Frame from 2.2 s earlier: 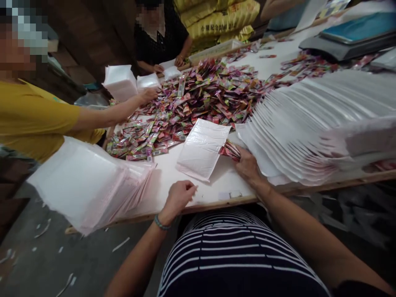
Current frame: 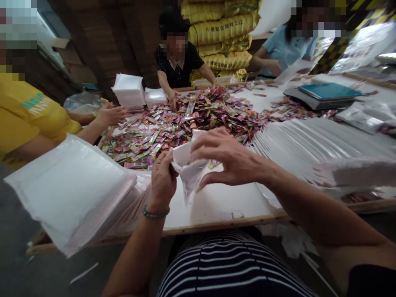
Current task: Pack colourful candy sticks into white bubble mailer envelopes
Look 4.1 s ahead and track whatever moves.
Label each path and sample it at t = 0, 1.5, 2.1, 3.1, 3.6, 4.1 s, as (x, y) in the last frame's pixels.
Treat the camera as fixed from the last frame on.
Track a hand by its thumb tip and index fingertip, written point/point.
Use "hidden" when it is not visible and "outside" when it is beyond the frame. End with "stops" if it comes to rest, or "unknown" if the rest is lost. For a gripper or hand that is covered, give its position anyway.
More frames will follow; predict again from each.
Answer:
white bubble mailer: (191, 169) (193, 212) stops
bunch of colourful candy sticks: hidden (221, 169) (211, 170) (212, 180) (213, 183) (215, 187)
left hand: (177, 152)/(177, 163) (206, 168)/(207, 162) (201, 175)/(204, 175) (206, 182)/(210, 166) (205, 182)/(212, 174) (208, 184)/(214, 179)
right hand: (195, 171)/(190, 165) (231, 164)/(227, 163) (231, 170)/(226, 170) (210, 164)/(207, 165) (216, 122)/(212, 121) (228, 168)/(224, 167)

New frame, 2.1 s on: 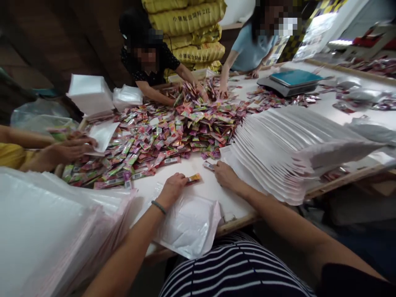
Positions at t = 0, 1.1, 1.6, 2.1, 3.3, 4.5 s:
white bubble mailer: (184, 223) (184, 223) (184, 223) (184, 223) (184, 223) (168, 217)
bunch of colourful candy sticks: (197, 176) (199, 186) (201, 190) (203, 193) (202, 184) (194, 180)
left hand: (187, 183)/(190, 182) (193, 189)/(195, 171) (192, 189)/(199, 180) (196, 192)/(201, 185) (199, 198)/(195, 172) (196, 233)/(202, 220)
right hand: (217, 172)/(213, 173) (195, 169)/(192, 170) (195, 123)/(191, 122) (214, 170)/(210, 169) (197, 155)/(201, 156) (201, 183)/(193, 175)

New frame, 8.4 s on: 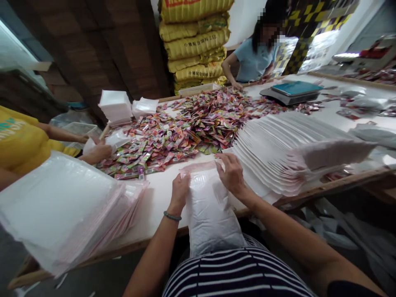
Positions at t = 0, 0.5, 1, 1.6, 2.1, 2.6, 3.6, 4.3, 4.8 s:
white bubble mailer: (210, 208) (212, 203) (210, 201) (213, 209) (214, 211) (212, 213) (305, 78) hidden hidden
white adhesive backing strip: (201, 166) (228, 157) hidden hidden hidden hidden hidden hidden hidden
bunch of colourful candy sticks: hidden hidden hidden hidden hidden hidden hidden (163, 161) (183, 179)
left hand: (193, 170)/(192, 173) (195, 169)/(195, 171) (197, 178)/(192, 171) (192, 190)/(197, 186) (184, 199)/(197, 190) (182, 201)/(184, 186) (183, 188)/(178, 185) (162, 170)/(153, 163) (181, 199)/(186, 186)
right hand: (213, 163)/(210, 161) (243, 146)/(239, 149) (215, 183)/(215, 175) (221, 181)/(217, 182) (230, 195)/(228, 197) (197, 208)/(193, 194) (310, 72)/(297, 94) (179, 159)/(173, 159) (200, 179)/(193, 172)

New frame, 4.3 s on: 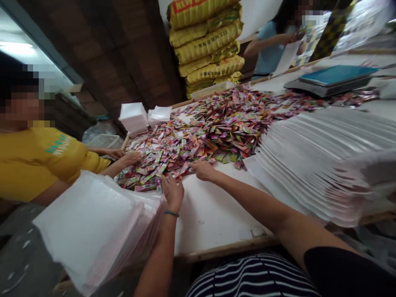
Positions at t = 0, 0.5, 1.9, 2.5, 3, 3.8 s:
bunch of colourful candy sticks: (181, 172) (201, 191) (206, 221) (208, 222) (217, 222) (215, 220)
left hand: (179, 181)/(171, 174) (200, 214)/(205, 199) (192, 240)/(202, 236) (199, 237)/(203, 220) (212, 228)/(211, 202) (210, 227)/(212, 211)
right hand: (197, 169)/(190, 169) (220, 192)/(212, 184) (214, 200)/(213, 203) (203, 199)/(205, 197) (215, 202)/(210, 201) (219, 178)/(213, 170)

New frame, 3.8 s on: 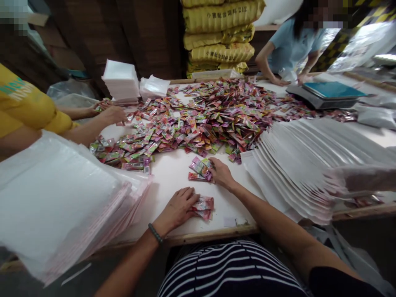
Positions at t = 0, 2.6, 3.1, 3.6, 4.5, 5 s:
bunch of colourful candy sticks: (202, 206) (192, 190) (200, 189) (209, 188) (208, 198) (201, 195)
white bubble mailer: (56, 200) hidden (189, 171) (181, 172) (171, 175) (169, 171)
right hand: (211, 166)/(206, 157) (193, 202)/(196, 187) (206, 193)/(202, 189) (209, 196)/(209, 190) (201, 195)/(198, 201) (199, 195)/(197, 187)

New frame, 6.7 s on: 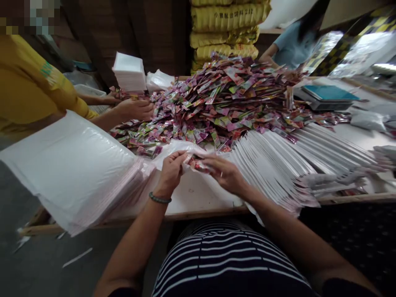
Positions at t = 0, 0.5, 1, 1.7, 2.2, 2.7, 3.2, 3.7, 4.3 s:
white bubble mailer: (178, 154) (180, 144) (185, 151) (198, 204) stops
bunch of colourful candy sticks: hidden hidden hidden hidden (173, 153) (175, 159) (175, 163) (172, 162) (172, 165)
left hand: (189, 155)/(188, 153) (170, 142)/(167, 141) (177, 140)/(173, 139) (198, 175)/(200, 172) (170, 158)/(174, 157) (179, 157)/(177, 156) (180, 149)/(179, 155) (176, 153)/(173, 154) (176, 153)/(172, 155)
right hand: (208, 171)/(198, 161) (184, 145)/(177, 126) (198, 139)/(196, 139) (194, 135)/(198, 139) unknown

